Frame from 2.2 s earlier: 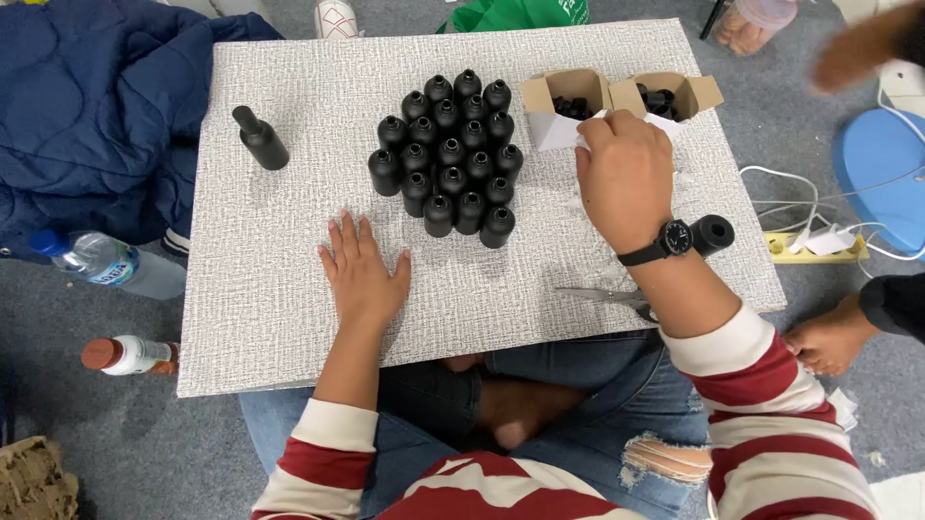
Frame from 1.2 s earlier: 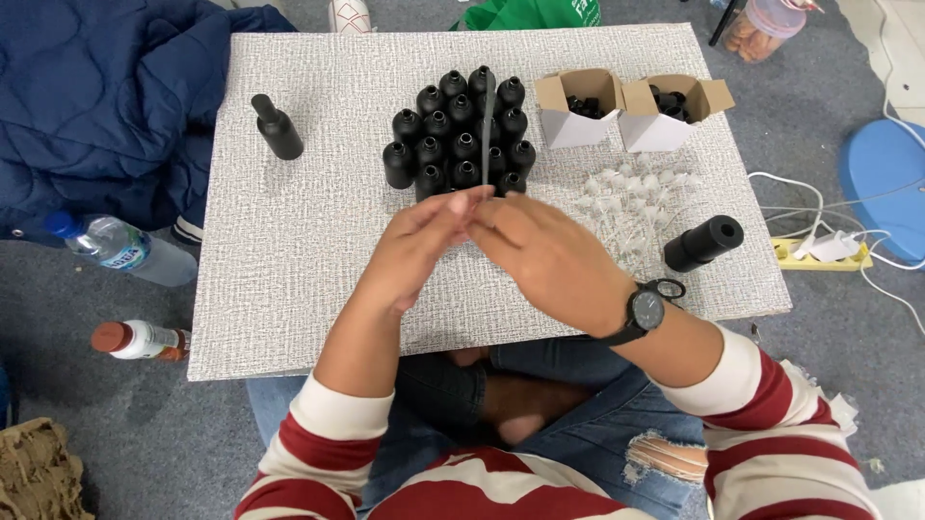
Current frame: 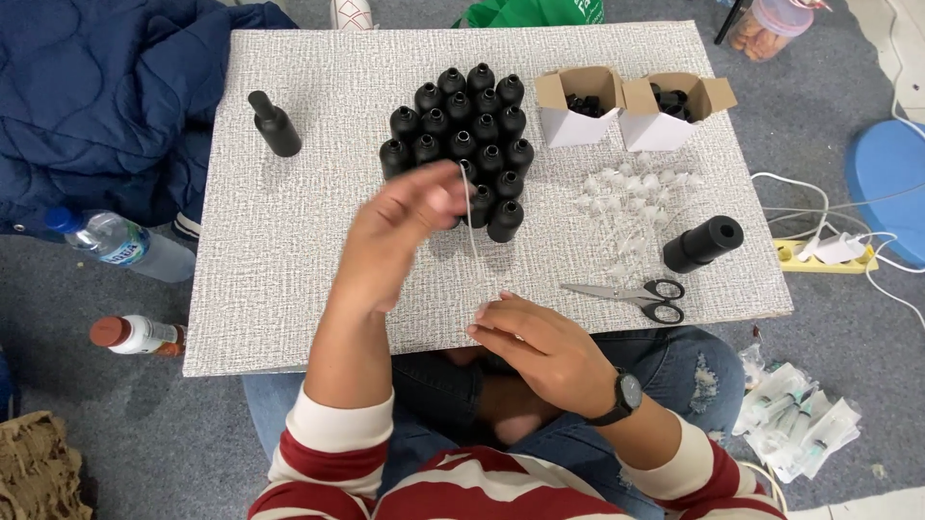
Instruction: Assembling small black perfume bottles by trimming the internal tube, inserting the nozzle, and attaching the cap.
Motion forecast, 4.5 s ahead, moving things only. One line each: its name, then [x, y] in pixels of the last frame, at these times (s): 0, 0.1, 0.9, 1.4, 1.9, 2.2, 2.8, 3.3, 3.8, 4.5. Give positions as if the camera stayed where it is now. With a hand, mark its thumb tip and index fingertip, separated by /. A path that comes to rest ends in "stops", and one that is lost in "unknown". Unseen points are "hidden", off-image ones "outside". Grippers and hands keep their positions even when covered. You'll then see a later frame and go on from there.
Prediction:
clear spray nozzle with tube: [476, 263] [476, 263] [538, 272] [499, 298] [461, 266] [456, 260] [440, 237] [490, 258] [489, 245] [491, 248]
black-handled scissors: [633, 298] [633, 298] [633, 298] [633, 298] [633, 299] [631, 298] [699, 258] [585, 236] [561, 227] [516, 261]
left hand: [444, 195]/[449, 171] [467, 215]/[479, 201] [533, 280]/[529, 262] [500, 300]/[505, 295] [456, 266]/[466, 266] [454, 260]/[464, 257] [439, 236]/[447, 234] [491, 237]/[500, 228] [485, 230]/[490, 221] [495, 233]/[490, 224]
right hand: [484, 337]/[469, 325] [482, 337]/[467, 328] [552, 277]/[556, 244] [573, 278]/[577, 270] [666, 314]/[663, 294] [661, 314]/[658, 301] [658, 285]/[643, 263] [558, 275]/[531, 263] [522, 274]/[511, 251] [477, 315]/[497, 284]

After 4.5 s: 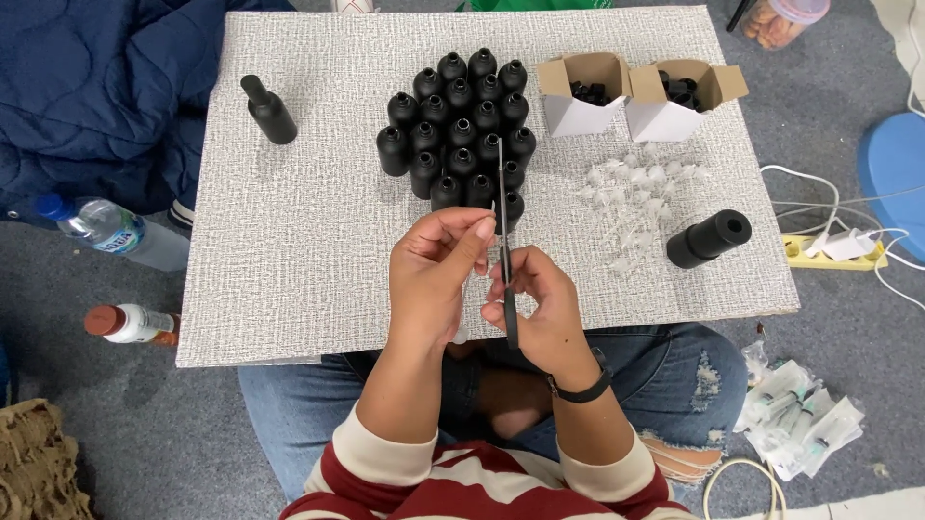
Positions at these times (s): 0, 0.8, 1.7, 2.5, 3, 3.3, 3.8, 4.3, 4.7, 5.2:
clear spray nozzle with tube: [486, 240] [487, 242] [483, 242] [482, 246] [483, 246] [483, 247] [483, 248] [495, 246] [524, 260] [522, 284]
black-handled scissors: [506, 253] [502, 252] [497, 258] [494, 260] [493, 258] [495, 259] [493, 260] [501, 260] [542, 254] [560, 246]
left hand: [490, 224]/[485, 215] [492, 232]/[486, 221] [491, 238]/[484, 223] [492, 244]/[486, 228] [492, 245]/[485, 229] [493, 244]/[486, 228] [491, 247]/[485, 233] [500, 240]/[494, 225] [543, 231]/[541, 217] [556, 223]/[556, 212]
right hand: [471, 308]/[493, 277] [475, 304]/[503, 284] [471, 308]/[502, 292] [471, 312]/[500, 298] [472, 310]/[503, 303] [472, 307]/[502, 302] [470, 309]/[502, 304] [479, 300]/[503, 302] [517, 274]/[528, 299] [537, 263]/[540, 294]

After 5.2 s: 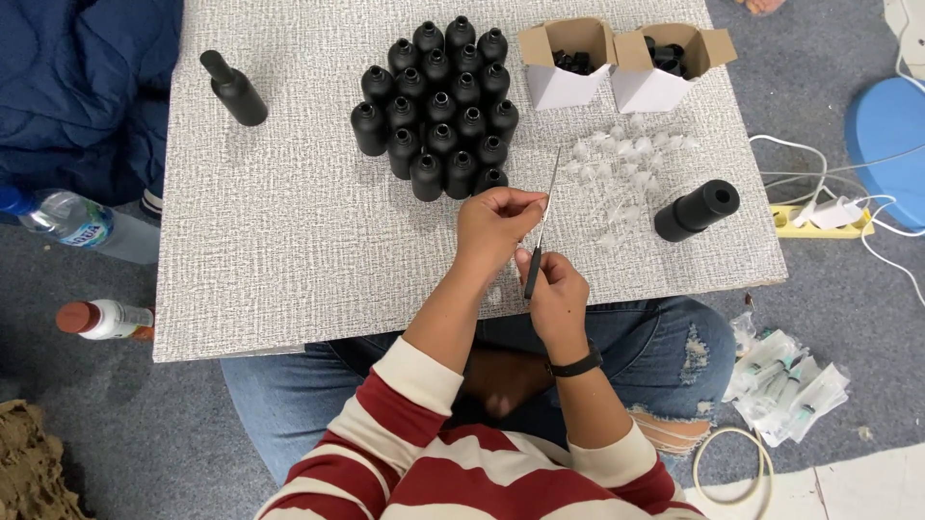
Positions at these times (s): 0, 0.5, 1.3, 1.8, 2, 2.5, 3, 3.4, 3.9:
clear spray nozzle with tube: [506, 272] [507, 271] [472, 260] [430, 246] [428, 238] [425, 242] [429, 270] [460, 246] [551, 235]
black-handled scissors: [542, 234] [540, 232] [569, 237] [613, 285] [626, 278] [624, 273] [610, 283] stops
left hand: [539, 208]/[539, 196] [539, 206]/[540, 194] [501, 201]/[504, 189] [435, 197]/[443, 187] [419, 197]/[422, 190] [407, 207]/[409, 196] [388, 204]/[391, 195] [422, 206]/[418, 201] [383, 196]/[379, 193]
right hand: [520, 250]/[524, 281] [519, 248]/[524, 284] [551, 260]/[563, 272] [648, 300]/[655, 276] [663, 287]/[667, 259] [664, 277]/[665, 252] [642, 263]/[662, 240] [490, 278]/[475, 262] [542, 243]/[536, 224]

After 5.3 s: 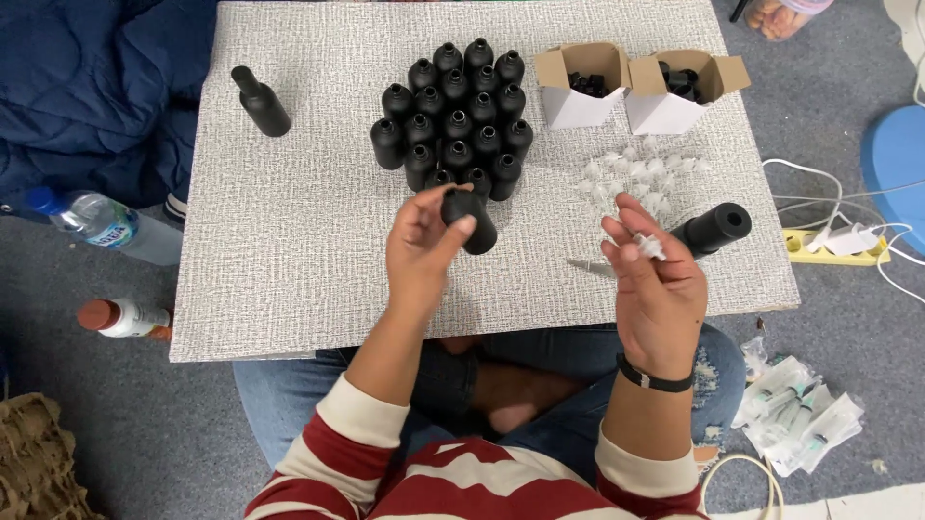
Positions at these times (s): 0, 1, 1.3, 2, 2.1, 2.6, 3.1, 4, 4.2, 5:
clear spray nozzle with tube: [647, 246] [630, 244] [654, 249] [645, 239] [659, 245] [682, 244] [704, 276] [610, 261] [609, 264] [587, 249]
small black perfume bottle: [470, 221] [449, 242] [460, 245] [454, 246] [456, 242] [457, 245] [448, 251] [462, 270] [462, 270] [462, 259]
left hand: [473, 220]/[454, 187] [466, 272]/[462, 205] [438, 247]/[467, 212] [481, 273]/[456, 210] [451, 244]/[459, 207] [474, 280]/[453, 215] [464, 281]/[450, 235] [476, 293]/[471, 246] [477, 297]/[471, 249] [471, 285]/[472, 230]
right hand: [625, 246]/[629, 212] [619, 236]/[612, 209] [661, 244]/[634, 223] [679, 245]/[649, 222] [669, 243]/[650, 220] [670, 248]/[666, 234] [654, 267]/[686, 267] [618, 269]/[612, 223] [615, 272]/[609, 228] [589, 255]/[573, 227]

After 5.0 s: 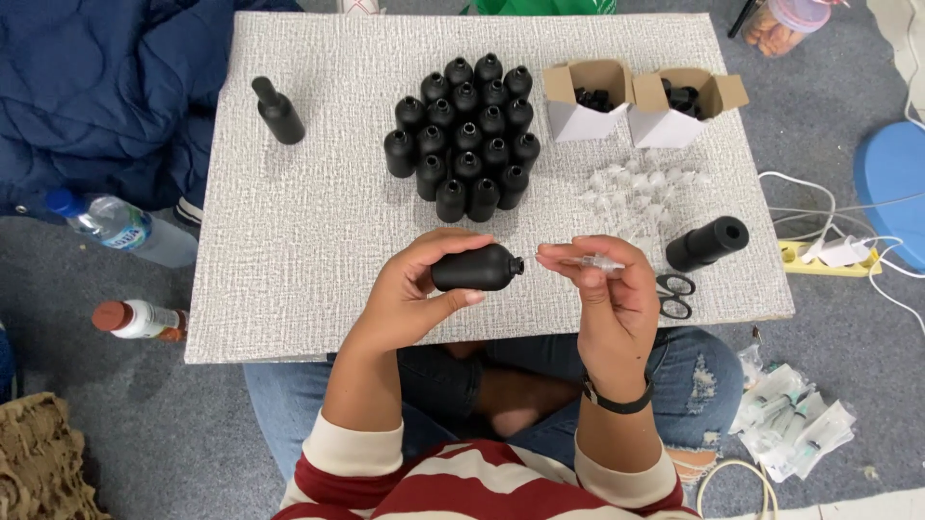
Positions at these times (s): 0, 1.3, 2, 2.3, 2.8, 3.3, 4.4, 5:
clear spray nozzle with tube: [594, 261] [580, 190] [554, 203] [554, 210] [549, 220] [544, 229] [541, 236] [536, 234]
small black perfume bottle: [476, 269] [465, 205] [464, 213] [468, 223] [470, 234] [472, 236] [478, 249] [483, 251]
left hand: [482, 293]/[484, 241] [471, 219]/[480, 175] [473, 229]/[484, 186] [477, 238]/[490, 199] [473, 242]/[489, 209] [470, 240]/[489, 213] [475, 246]/[498, 224] [479, 240]/[502, 228]
right hand: [596, 267]/[581, 241] [584, 196]/[561, 182] [560, 203]/[542, 192] [554, 211]/[539, 199] [544, 224]/[543, 212] [540, 240]/[531, 219] [545, 236]/[538, 226] [535, 237]/[527, 225]

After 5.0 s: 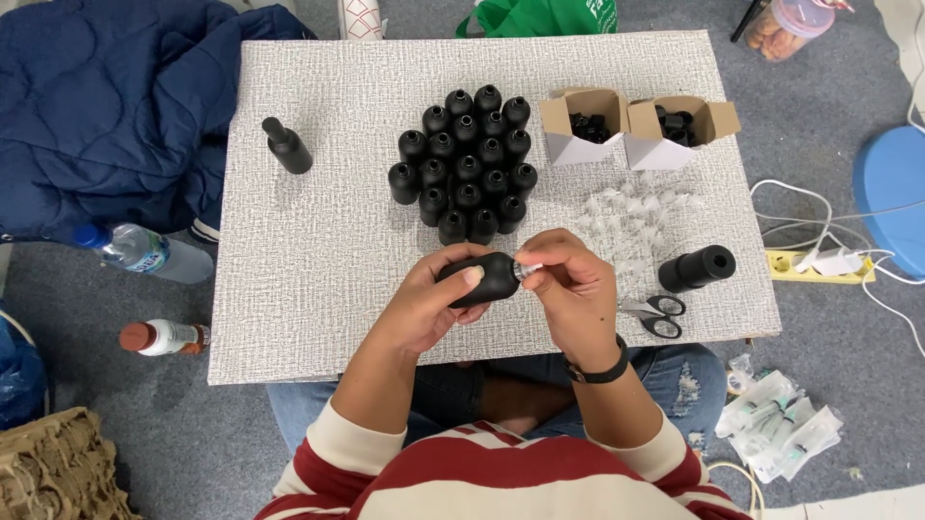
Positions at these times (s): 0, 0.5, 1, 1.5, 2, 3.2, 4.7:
clear spray nozzle with tube: [526, 269] [535, 281] [525, 290] [506, 285] [490, 282] [492, 271] [492, 271]
small black perfume bottle: [478, 280] [490, 298] [491, 318] [487, 316] [488, 292] [489, 276] [489, 276]
left hand: [474, 271]/[497, 257] [491, 291]/[506, 290] [512, 301]/[521, 285] [518, 318]/[514, 294] [508, 293]/[503, 270] [490, 287]/[479, 251] [474, 298]/[477, 253]
right hand: [525, 273]/[518, 259] [534, 283]/[531, 271] [524, 296]/[522, 281] [509, 292]/[526, 302] [485, 289]/[496, 277] [603, 102]/[602, 109] [619, 114]/[599, 107]

